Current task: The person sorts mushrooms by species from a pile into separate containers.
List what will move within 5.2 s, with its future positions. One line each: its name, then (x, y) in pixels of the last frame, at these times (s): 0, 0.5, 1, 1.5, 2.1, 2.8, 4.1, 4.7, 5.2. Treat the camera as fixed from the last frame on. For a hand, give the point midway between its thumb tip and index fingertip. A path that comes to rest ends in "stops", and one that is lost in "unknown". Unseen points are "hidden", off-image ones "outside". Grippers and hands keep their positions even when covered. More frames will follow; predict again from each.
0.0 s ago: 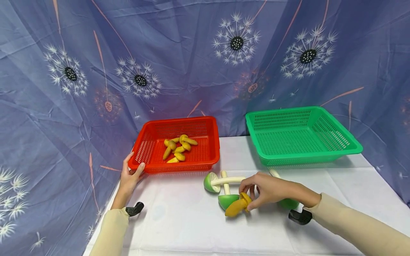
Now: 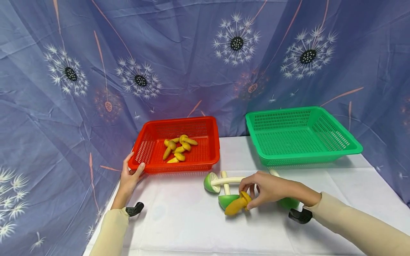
yellow toy mushroom: (239, 204) (233, 181) (216, 147) (200, 125) (183, 121) (180, 134) (194, 142) stops
right hand: (247, 203) (243, 180) (226, 147) (209, 124) (191, 121) (186, 125) (214, 121) (271, 115) (326, 119)

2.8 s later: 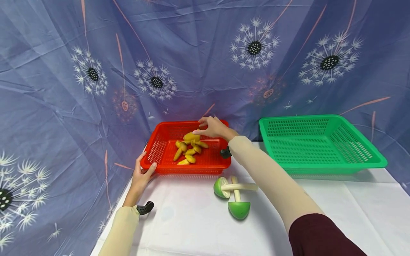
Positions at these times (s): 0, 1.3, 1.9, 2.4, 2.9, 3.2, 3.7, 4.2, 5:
yellow toy mushroom: (192, 136) (206, 144) stops
left hand: (154, 159) (154, 159) (153, 159) (154, 159) (153, 159) (154, 159) (154, 160) (149, 163) (214, 189)
right hand: (199, 128) (228, 124) (288, 121) (347, 128) (373, 144) (375, 150) (376, 154) stops

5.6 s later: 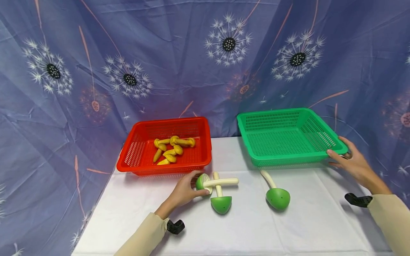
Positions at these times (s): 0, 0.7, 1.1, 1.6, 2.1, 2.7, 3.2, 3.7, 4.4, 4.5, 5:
green-capped mushroom with white stem: (211, 183) (216, 183) (232, 159) (260, 127) (276, 134) (274, 152) stops
left hand: (210, 183) (217, 185) (232, 161) (259, 128) (275, 133) (280, 130) (287, 140) (294, 182) (287, 199) stops

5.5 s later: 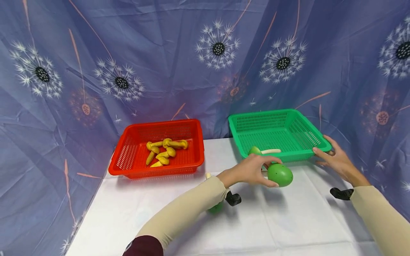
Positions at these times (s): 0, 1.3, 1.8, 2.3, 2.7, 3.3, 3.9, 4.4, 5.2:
green-capped mushroom with white stem: (275, 171) (258, 127) (258, 128) (272, 136) (274, 132) stops
green-capped mushroom with white stem: (215, 206) (215, 206) (215, 206) (215, 206) (215, 206) (215, 206) (215, 206) (210, 192) (210, 191)
left hand: (284, 176) (267, 123) (266, 125) (266, 121) (267, 124) (251, 155) (224, 187) (214, 200) (215, 199)

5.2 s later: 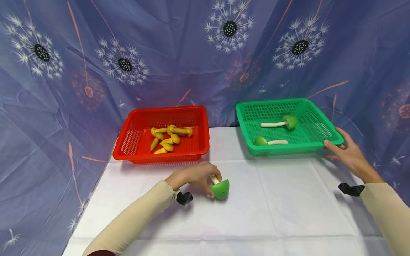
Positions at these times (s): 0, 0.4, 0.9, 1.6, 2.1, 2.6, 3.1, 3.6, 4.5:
green-capped mushroom with white stem: (217, 183) (227, 170) (243, 141) (259, 120) (263, 114) (274, 115) (274, 121) (280, 134) (280, 134)
left hand: (220, 191) (233, 178) (251, 148) (272, 121) (276, 112) (285, 112) (285, 116) (288, 124) (197, 120)

